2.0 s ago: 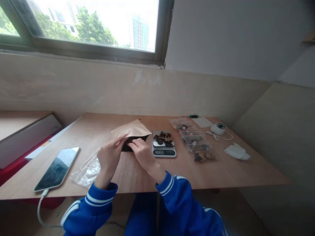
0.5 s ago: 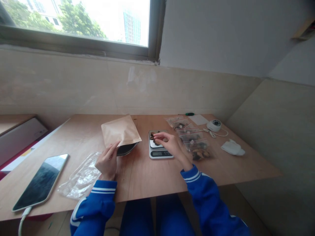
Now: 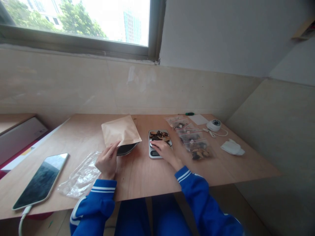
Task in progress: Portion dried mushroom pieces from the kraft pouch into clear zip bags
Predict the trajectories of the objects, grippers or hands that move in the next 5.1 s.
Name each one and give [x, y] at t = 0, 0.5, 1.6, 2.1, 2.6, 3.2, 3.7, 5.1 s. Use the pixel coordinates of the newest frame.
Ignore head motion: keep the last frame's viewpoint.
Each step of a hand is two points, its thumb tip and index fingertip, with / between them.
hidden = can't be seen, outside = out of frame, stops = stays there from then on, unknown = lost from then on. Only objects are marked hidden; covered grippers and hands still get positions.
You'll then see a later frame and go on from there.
kraft paper pouch: [121, 133] [122, 133] [121, 133] [128, 136] [129, 141] [130, 138] [129, 137] [128, 136]
left hand: [116, 147]/[117, 141] [116, 146]/[117, 141] [115, 147]/[116, 141] [123, 148]/[124, 142] [124, 149]/[125, 144] [124, 146]/[125, 141] stops
right hand: [153, 146]/[148, 143] [177, 155]/[173, 154] [179, 155]/[174, 154] [128, 159]/[121, 159] [130, 154]/[123, 150] [141, 152]/[140, 149] [165, 140]/[165, 139] [180, 148]/[177, 147]

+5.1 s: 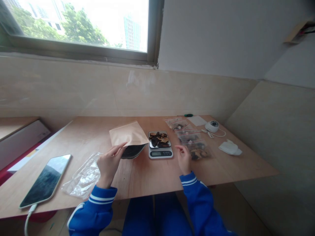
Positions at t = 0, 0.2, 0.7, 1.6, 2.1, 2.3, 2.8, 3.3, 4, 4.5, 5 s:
kraft paper pouch: [128, 137] [126, 134] [122, 131] stops
clear zip bag: [82, 178] [82, 178] [89, 173] [149, 167] [146, 150] [144, 151] [145, 152] stops
handful of dark dried mushroom pieces: hidden hidden [157, 141] [157, 141] [157, 141] [159, 140] [160, 137] [149, 142] hidden hidden hidden
handful of dried mushroom pieces: [162, 138] [162, 138] [162, 138] [162, 138] [162, 138] [162, 138] [162, 138] [162, 138] [156, 137] [158, 137] [150, 133]
left hand: [123, 147]/[123, 143] [124, 145]/[124, 141] [103, 168]/[101, 166] [147, 168]/[148, 163] [135, 152]/[134, 150] [135, 152]/[133, 152] [135, 152]/[134, 150] stops
right hand: [179, 148]/[175, 148] [184, 152]/[181, 151] [183, 151]/[181, 151] [153, 164]/[148, 163] [160, 142]/[165, 134] [158, 143]/[163, 135] [162, 138]/[162, 137] [144, 144]/[143, 141] [152, 140]/[158, 131] [158, 139]/[159, 136] [146, 134]/[146, 133]

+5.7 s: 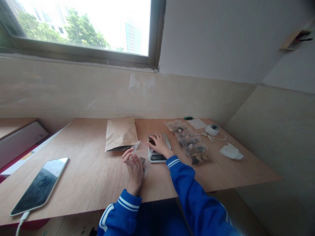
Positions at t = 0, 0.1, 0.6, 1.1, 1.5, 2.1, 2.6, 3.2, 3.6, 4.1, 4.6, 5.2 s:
clear zip bag: [142, 159] [142, 159] [143, 159] [143, 158] [142, 158] [142, 158] [143, 158] [143, 162] [141, 161] [139, 159] [141, 159] [156, 164]
handful of dried mushroom pieces: [153, 141] [153, 140] [159, 135] [157, 140] [155, 137] [157, 138] [154, 134] [140, 153] hidden hidden hidden hidden
left hand: [134, 156]/[132, 155] [134, 156]/[132, 155] [133, 155]/[132, 154] [134, 155]/[132, 153] [133, 155]/[131, 154] [134, 155]/[132, 154] [134, 155]/[132, 153] [134, 155]/[132, 154] [131, 156]/[128, 155] [128, 156]/[126, 155] [128, 158]/[127, 156] [143, 154]/[143, 153]
right hand: [148, 143]/[150, 136] [149, 143]/[150, 138] [158, 133]/[158, 134] [163, 124]/[161, 129] [150, 135]/[149, 132] [157, 140]/[156, 137] [154, 137]/[152, 132] [140, 156]/[136, 154] [139, 146]/[136, 144] [154, 143]/[153, 141] [141, 157]/[150, 145] [165, 159]/[165, 157]

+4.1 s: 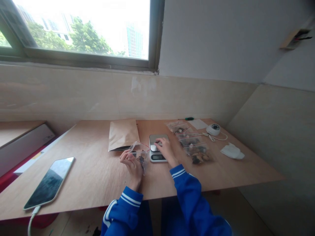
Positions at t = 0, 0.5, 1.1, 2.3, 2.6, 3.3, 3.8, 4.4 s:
clear zip bag: [140, 158] [142, 158] [157, 163] [161, 164] stops
left hand: [130, 155]/[128, 154] [129, 157]/[129, 156] [144, 153]/[144, 153] [147, 156]/[148, 154] [147, 156]/[147, 154] [147, 156]/[147, 157] stops
right hand: [155, 143]/[154, 141] [142, 156]/[151, 145] [165, 158]/[166, 156] [179, 157]/[175, 156] [179, 157]/[177, 157] [180, 158]/[178, 157] unknown

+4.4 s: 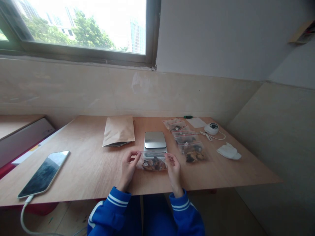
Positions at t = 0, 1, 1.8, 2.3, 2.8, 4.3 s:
clear zip bag: [153, 161] [154, 163] [147, 165] stops
left hand: [140, 154]/[140, 154] [140, 155]/[139, 155] [139, 158]/[139, 157] [141, 159]/[140, 157] [140, 159]/[140, 158] [141, 161]/[142, 160]
right hand: [167, 156]/[165, 155] [168, 157]/[168, 155] [141, 156]/[141, 158] [147, 154]/[146, 159] [152, 154]/[150, 157] [150, 157]/[148, 159]

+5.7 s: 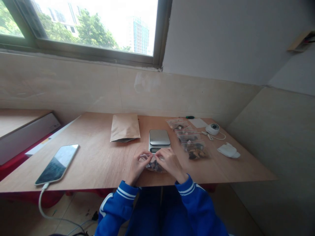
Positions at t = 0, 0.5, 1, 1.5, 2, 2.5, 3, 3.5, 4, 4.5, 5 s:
clear zip bag: [155, 163] [158, 163] [160, 165] [162, 167] [193, 150] [189, 154] [190, 154] [190, 154] [189, 155] [190, 160] [177, 159]
left hand: [152, 156]/[152, 156] [153, 156]/[152, 156] [153, 156]/[152, 157] [148, 152]/[154, 160] [107, 146]/[105, 140] [80, 150]/[51, 157] [76, 155]/[55, 159] [80, 162]/[59, 162] [75, 161]/[56, 165] [123, 157]/[127, 156] [163, 165]/[168, 167]
right hand: [156, 155]/[157, 158] [164, 155]/[162, 160] [170, 158]/[166, 161] [174, 161]/[171, 164] [203, 142]/[205, 139] [194, 152]/[201, 145] [195, 153]/[199, 147] [194, 153]/[198, 148] [194, 153]/[197, 149] [197, 155]/[198, 155] [184, 163]/[181, 161]

